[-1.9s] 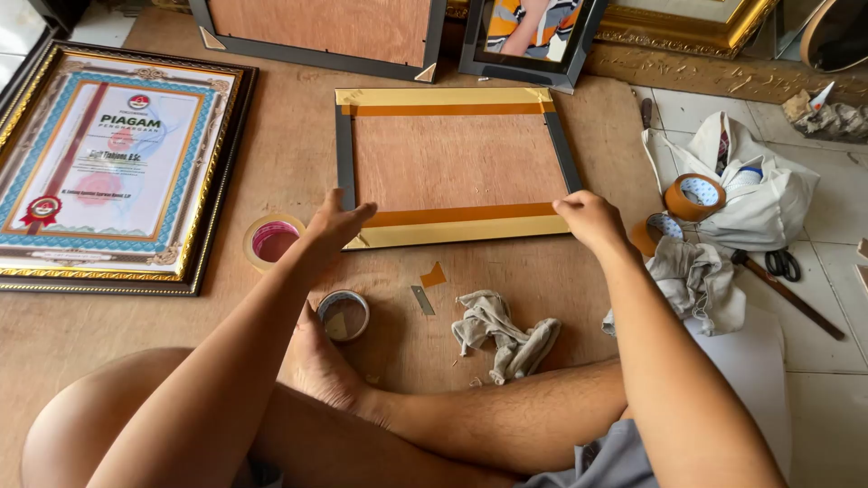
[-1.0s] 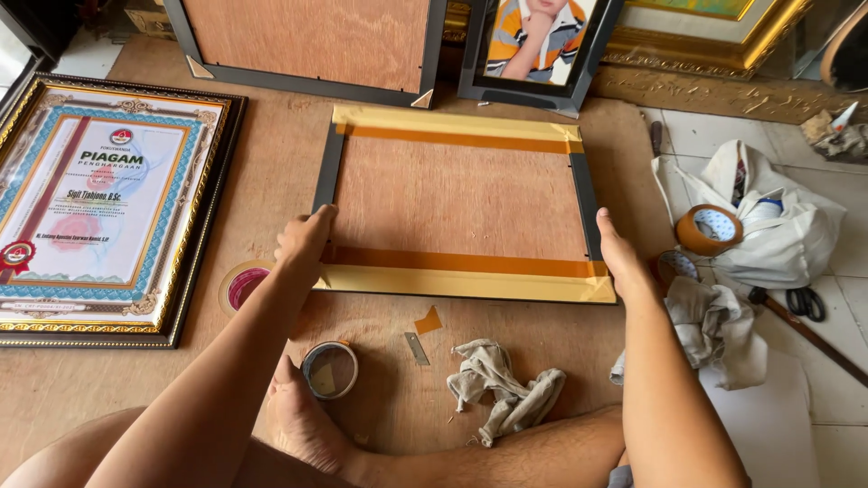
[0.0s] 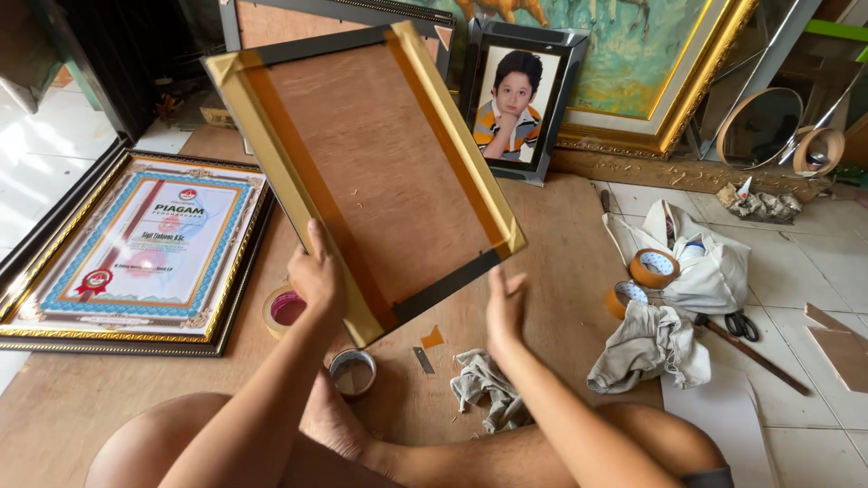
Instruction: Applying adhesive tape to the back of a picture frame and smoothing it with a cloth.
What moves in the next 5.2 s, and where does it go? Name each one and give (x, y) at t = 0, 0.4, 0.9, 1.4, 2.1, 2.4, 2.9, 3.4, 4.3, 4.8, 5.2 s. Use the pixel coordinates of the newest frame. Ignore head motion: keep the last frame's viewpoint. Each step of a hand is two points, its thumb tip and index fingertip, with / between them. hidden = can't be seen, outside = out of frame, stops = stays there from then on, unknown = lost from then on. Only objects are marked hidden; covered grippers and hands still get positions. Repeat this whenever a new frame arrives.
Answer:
black picture frame with taped plywood back: (369, 174) (440, 234) (452, 243) stops
thin roll of brown packing tape: (351, 373) (351, 373) (351, 373) (351, 373) (361, 370) (364, 368) (421, 310) (426, 310) (428, 299) (431, 303) (371, 302)
left hand: (310, 220)/(325, 249) (360, 232)/(355, 267) (388, 260)/(373, 264) (391, 266)/(370, 268) (393, 372)/(373, 348) (377, 357)/(378, 344) (413, 321)/(414, 297) (421, 320)/(427, 301) (435, 312)/(429, 315) (450, 295)/(431, 304) (374, 311)/(371, 287)
right hand: (496, 265)/(523, 274) (532, 261)/(553, 275) (540, 276)/(549, 295) (527, 288)/(538, 289) (427, 342)/(420, 328) (442, 341)/(442, 337) (445, 306)/(446, 294) (438, 311)/(445, 287) (450, 296)/(449, 301) (449, 291)/(453, 296) (501, 280)/(506, 284)

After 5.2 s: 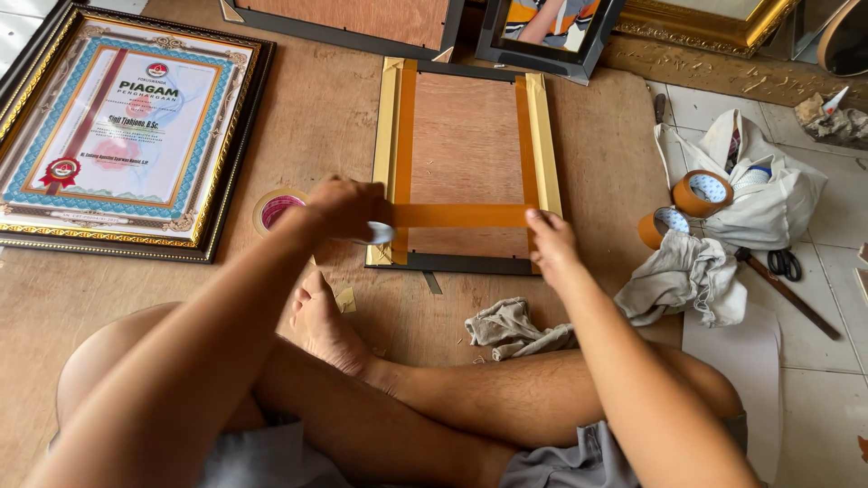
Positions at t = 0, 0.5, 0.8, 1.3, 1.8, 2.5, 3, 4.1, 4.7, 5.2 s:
thin roll of brown packing tape: (376, 224) (373, 224) (381, 231) (386, 240) (384, 241) (391, 244) (390, 248) (390, 248) (389, 247) (366, 238)
left hand: (378, 235)/(375, 207) (360, 240)/(373, 201) (389, 245)/(397, 206) (405, 244)/(409, 217) (403, 242)/(408, 215) (413, 246)/(417, 218) (416, 248)/(414, 225) (415, 256)/(408, 226) (401, 239)/(395, 224) (394, 237)/(380, 210)
right hand: (527, 209)/(532, 213) (539, 221)/(549, 216) (545, 234)/(550, 237) (542, 251)/(544, 249) (542, 251)/(550, 245) (542, 256)/(544, 254) (539, 256)/(543, 254) (544, 256)/(547, 253) (546, 258)/(555, 241) (541, 263)/(547, 241)

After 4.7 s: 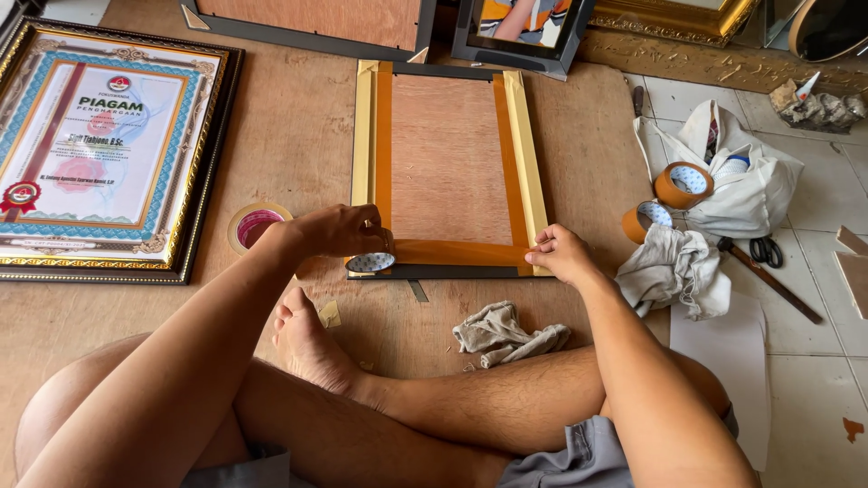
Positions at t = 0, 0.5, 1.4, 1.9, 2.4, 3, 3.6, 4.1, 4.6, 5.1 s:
thin roll of brown packing tape: (370, 256) (346, 249) (327, 255) (332, 254) (340, 256) (341, 253) (330, 234) (321, 227) (322, 243) (321, 251)
left hand: (380, 250)/(374, 234) (373, 248)/(357, 220) (364, 248)/(344, 221) (369, 244)/(357, 215) (370, 241)/(358, 211) (375, 240)/(357, 211) (362, 234)/(371, 208) (353, 237)/(362, 214) (347, 238)/(344, 215) (352, 243)/(346, 222)
right hand: (530, 259)/(538, 240) (526, 263)/(530, 241) (526, 265)/(530, 242) (527, 265)/(529, 240) (520, 267)/(523, 244) (519, 257)/(516, 242) (526, 261)/(516, 238) (516, 254)/(507, 247) (516, 256)/(521, 255) (514, 262)/(507, 234)

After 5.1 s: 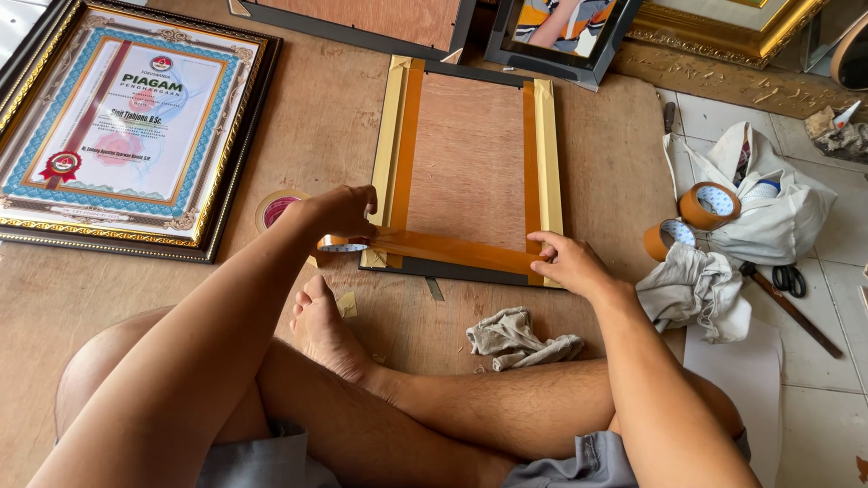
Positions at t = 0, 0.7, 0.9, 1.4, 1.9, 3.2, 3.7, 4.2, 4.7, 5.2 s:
thin roll of brown packing tape: (345, 240) (348, 245) (347, 244) (355, 247) (359, 246) (360, 247) (358, 247) (365, 247) stops
small metal cutter blade: (434, 289) (434, 289) (434, 289) (434, 289) (434, 289) (434, 289) (434, 289) (433, 289) (431, 290) (425, 229)
left hand: (375, 235)/(370, 214) (381, 246)/(365, 230) (377, 241)/(362, 233) (386, 238)/(365, 222) (385, 234)/(361, 214) (374, 230)/(364, 214) (371, 231)/(365, 218) (397, 233)/(377, 215) (404, 231)/(394, 214) (407, 228)/(399, 215)
right hand: (533, 267)/(528, 239) (530, 265)/(526, 240) (531, 265)/(528, 240) (524, 265)/(527, 260) (524, 270)/(526, 259) (408, 257)/(425, 241) (376, 252)/(414, 234) (427, 290)/(440, 287) (437, 300)/(438, 287) (421, 232)/(423, 233)

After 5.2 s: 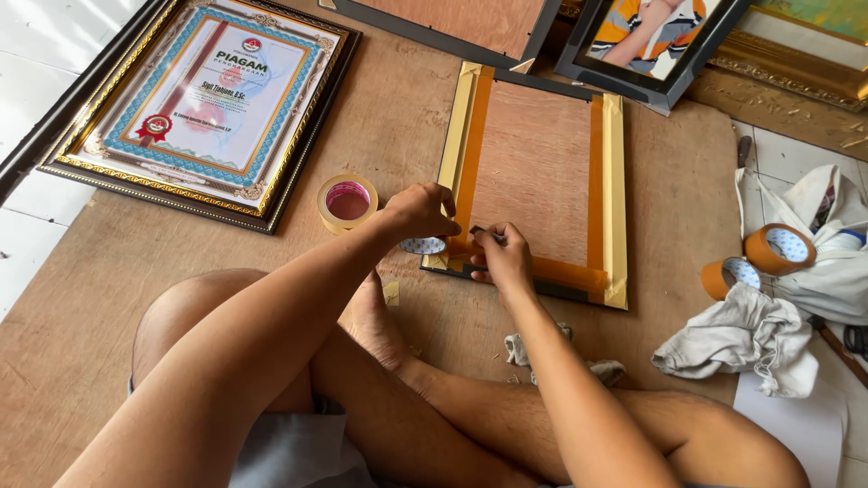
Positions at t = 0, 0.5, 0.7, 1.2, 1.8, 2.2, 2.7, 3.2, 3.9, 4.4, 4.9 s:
thin roll of brown packing tape: (422, 241) (424, 239) (423, 239) (424, 239) (425, 238) (424, 238) (422, 236) (426, 238) (420, 235) (411, 204) (396, 195)
small metal cutter blade: (479, 233) (475, 233) (467, 239) (458, 243) (453, 246) (452, 246) (455, 247) (450, 247) (445, 253) (445, 265) (439, 291)
left hand: (461, 230)/(453, 216) (458, 228)/(455, 215) (456, 229)/(456, 217) (455, 230)/(458, 218) (456, 231)/(460, 217) (456, 231)/(458, 216) (452, 228)/(454, 214) (457, 231)/(460, 215) (453, 230)/(454, 213) (437, 191)/(436, 177) (410, 196)/(414, 189)
right hand: (475, 235)/(477, 237) (472, 246)/(471, 243) (462, 253)/(478, 242) (460, 255)/(466, 245) (459, 253)/(461, 242) (458, 256)/(462, 244) (460, 257)/(465, 248) (456, 252)/(458, 243) (455, 253)/(457, 244) (452, 272)/(449, 257) (446, 285)/(446, 287)

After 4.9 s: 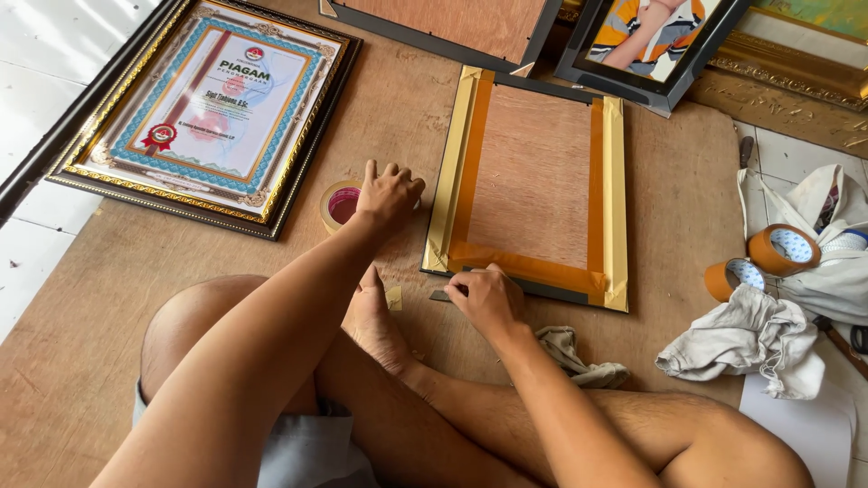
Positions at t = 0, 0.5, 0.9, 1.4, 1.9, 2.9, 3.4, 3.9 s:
thin roll of brown packing tape: (397, 201) (384, 183) stops
small grey-beige rag: (567, 357) (546, 362) (562, 317) (525, 307) (526, 307) (584, 327) (509, 295) (555, 311)
left hand: (411, 201)/(415, 194) (450, 248)/(451, 226) (427, 272)/(446, 237) (417, 281)/(444, 239) (418, 279)/(443, 236) (424, 287)/(443, 238) (423, 286)/(446, 239) (435, 278)/(447, 234)
right hand: (448, 289)/(447, 292) (528, 374)/(541, 339) (566, 293)/(577, 279) (496, 296)/(486, 278) (526, 301)/(506, 277) (596, 305)/(607, 282) (460, 299)/(450, 254) (522, 297)/(522, 258)

